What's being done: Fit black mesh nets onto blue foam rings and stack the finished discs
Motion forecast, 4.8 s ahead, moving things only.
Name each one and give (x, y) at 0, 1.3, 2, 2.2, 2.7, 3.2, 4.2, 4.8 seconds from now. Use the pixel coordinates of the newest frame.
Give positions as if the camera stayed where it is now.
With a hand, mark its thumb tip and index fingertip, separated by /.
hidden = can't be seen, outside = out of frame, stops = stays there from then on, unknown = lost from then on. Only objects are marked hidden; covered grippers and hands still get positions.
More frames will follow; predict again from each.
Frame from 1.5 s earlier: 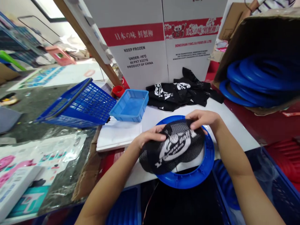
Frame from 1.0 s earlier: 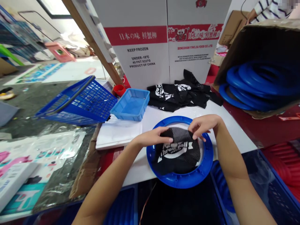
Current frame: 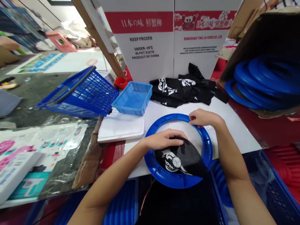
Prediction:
black mesh net with white logo: (178, 156) (180, 146) (178, 145) (178, 147) (176, 145) (175, 143) stops
left hand: (184, 141)/(186, 143) (182, 166)/(184, 148) (172, 134)/(171, 133) (173, 133)/(172, 136) (164, 125)/(167, 121) (164, 125)/(167, 122) (161, 124)/(168, 119) (163, 123)/(167, 119)
right hand: (190, 123)/(193, 123) (178, 121)/(180, 125) (183, 128)/(185, 129) (182, 126)/(184, 128) (174, 118)/(179, 122) stops

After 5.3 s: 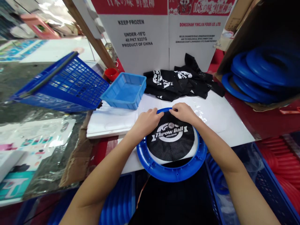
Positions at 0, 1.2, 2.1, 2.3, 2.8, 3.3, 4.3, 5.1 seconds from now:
black mesh net with white logo: (170, 137) (170, 136) (170, 136) (170, 136) (170, 136) (171, 134) (174, 124) (172, 125)
blue ring: (172, 144) (172, 144) (172, 144) (172, 144) (173, 144) (173, 141) (171, 128) (172, 131)
left hand: (157, 117)/(161, 115) (154, 117)/(160, 115) (155, 117)/(161, 114) (156, 117)/(161, 114) (156, 117)/(160, 115) (164, 127)/(165, 123) (173, 137)/(173, 139) (174, 142)/(175, 138)
right hand: (171, 110)/(176, 115) (169, 110)/(177, 114) (170, 111)/(176, 114) (170, 111)/(176, 115) (170, 113)/(175, 116) (175, 109)/(177, 111) (178, 101)/(180, 101) (176, 137)/(175, 141)

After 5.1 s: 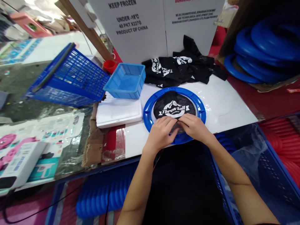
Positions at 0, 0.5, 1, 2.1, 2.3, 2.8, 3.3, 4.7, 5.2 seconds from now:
black mesh net with white logo: (174, 110) (174, 112) (175, 112) (175, 113) (182, 121) (178, 132) (179, 132) stops
blue ring: (174, 116) (174, 115) (174, 115) (175, 116) (182, 123) (180, 136) stops
left hand: (177, 126)/(178, 123) (175, 131)/(177, 132) (174, 134)/(178, 136) (161, 120)/(161, 115) (163, 121)/(166, 116) (168, 109)/(171, 110) (175, 111)/(174, 112) (173, 104)/(172, 106) (172, 103)/(172, 105)
right hand: (179, 121)/(178, 125) (180, 133)/(179, 134) (180, 136)/(181, 137) (178, 138)/(179, 140) (175, 150)/(173, 149) (179, 112)/(178, 111) (178, 106)/(176, 109) (181, 103)/(174, 105) (180, 103)/(175, 104)

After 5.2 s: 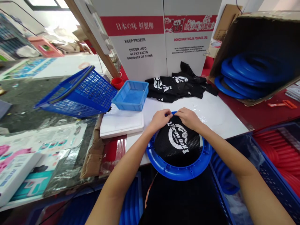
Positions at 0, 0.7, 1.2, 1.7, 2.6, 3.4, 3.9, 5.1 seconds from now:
black mesh net with white logo: (178, 140) (178, 139) (181, 141) (182, 124) (181, 139) (179, 149) (180, 147) (179, 145)
blue ring: (179, 146) (179, 145) (183, 148) (186, 127) (181, 141) (178, 152) (180, 152) (180, 150)
left hand: (171, 115)/(171, 117) (170, 116)/(174, 117) (169, 118)/(169, 117) (171, 135)/(169, 139) (179, 129)/(179, 127) (182, 129)/(182, 129) (176, 123)/(177, 116) (170, 118)/(171, 118)
right hand: (179, 115)/(174, 116) (178, 114)/(173, 116) (185, 117)/(181, 118) (195, 124)/(194, 120) (195, 122)/(193, 126) (189, 124)/(180, 123) (179, 122)/(177, 120) (175, 117)/(176, 118)

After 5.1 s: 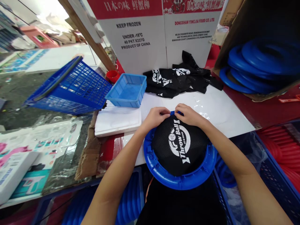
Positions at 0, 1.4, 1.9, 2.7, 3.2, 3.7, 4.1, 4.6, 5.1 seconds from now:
black mesh net with white logo: (179, 144) (183, 132) (183, 133) (178, 134) stops
blue ring: (180, 150) (183, 137) (183, 138) (179, 141) stops
left hand: (170, 115)/(171, 115) (170, 118)/(169, 114) (169, 121)/(166, 120) (163, 113)/(164, 114) (162, 112)/(164, 108) (162, 112)/(162, 109) stops
right hand: (175, 114)/(176, 116) (187, 106)/(187, 109) (176, 115)/(175, 114) (179, 110)/(180, 110) stops

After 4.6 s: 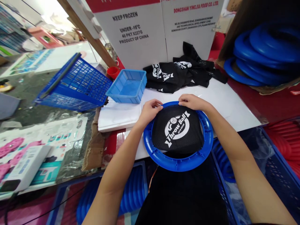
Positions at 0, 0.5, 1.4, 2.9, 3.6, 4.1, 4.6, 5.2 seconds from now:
black mesh net with white logo: (177, 129) (177, 129) (176, 130) (175, 130) (174, 130) (174, 132) (175, 132) (174, 135)
blue ring: (178, 136) (178, 136) (178, 137) (176, 137) (176, 137) (176, 138) (176, 138) (176, 142)
left hand: (163, 107)/(162, 106) (163, 107)/(162, 106) (168, 106)/(169, 107) (166, 105)/(169, 106) (169, 108)/(168, 109) (164, 110)/(159, 113) (172, 110)/(173, 108) (170, 110)/(172, 111)
right hand: (179, 103)/(180, 105) (179, 103)/(180, 105) (173, 106)/(173, 107) (172, 103)/(172, 106) (174, 103)/(174, 104) (186, 109)/(186, 108) (176, 107)/(178, 108) (175, 106)/(174, 107)

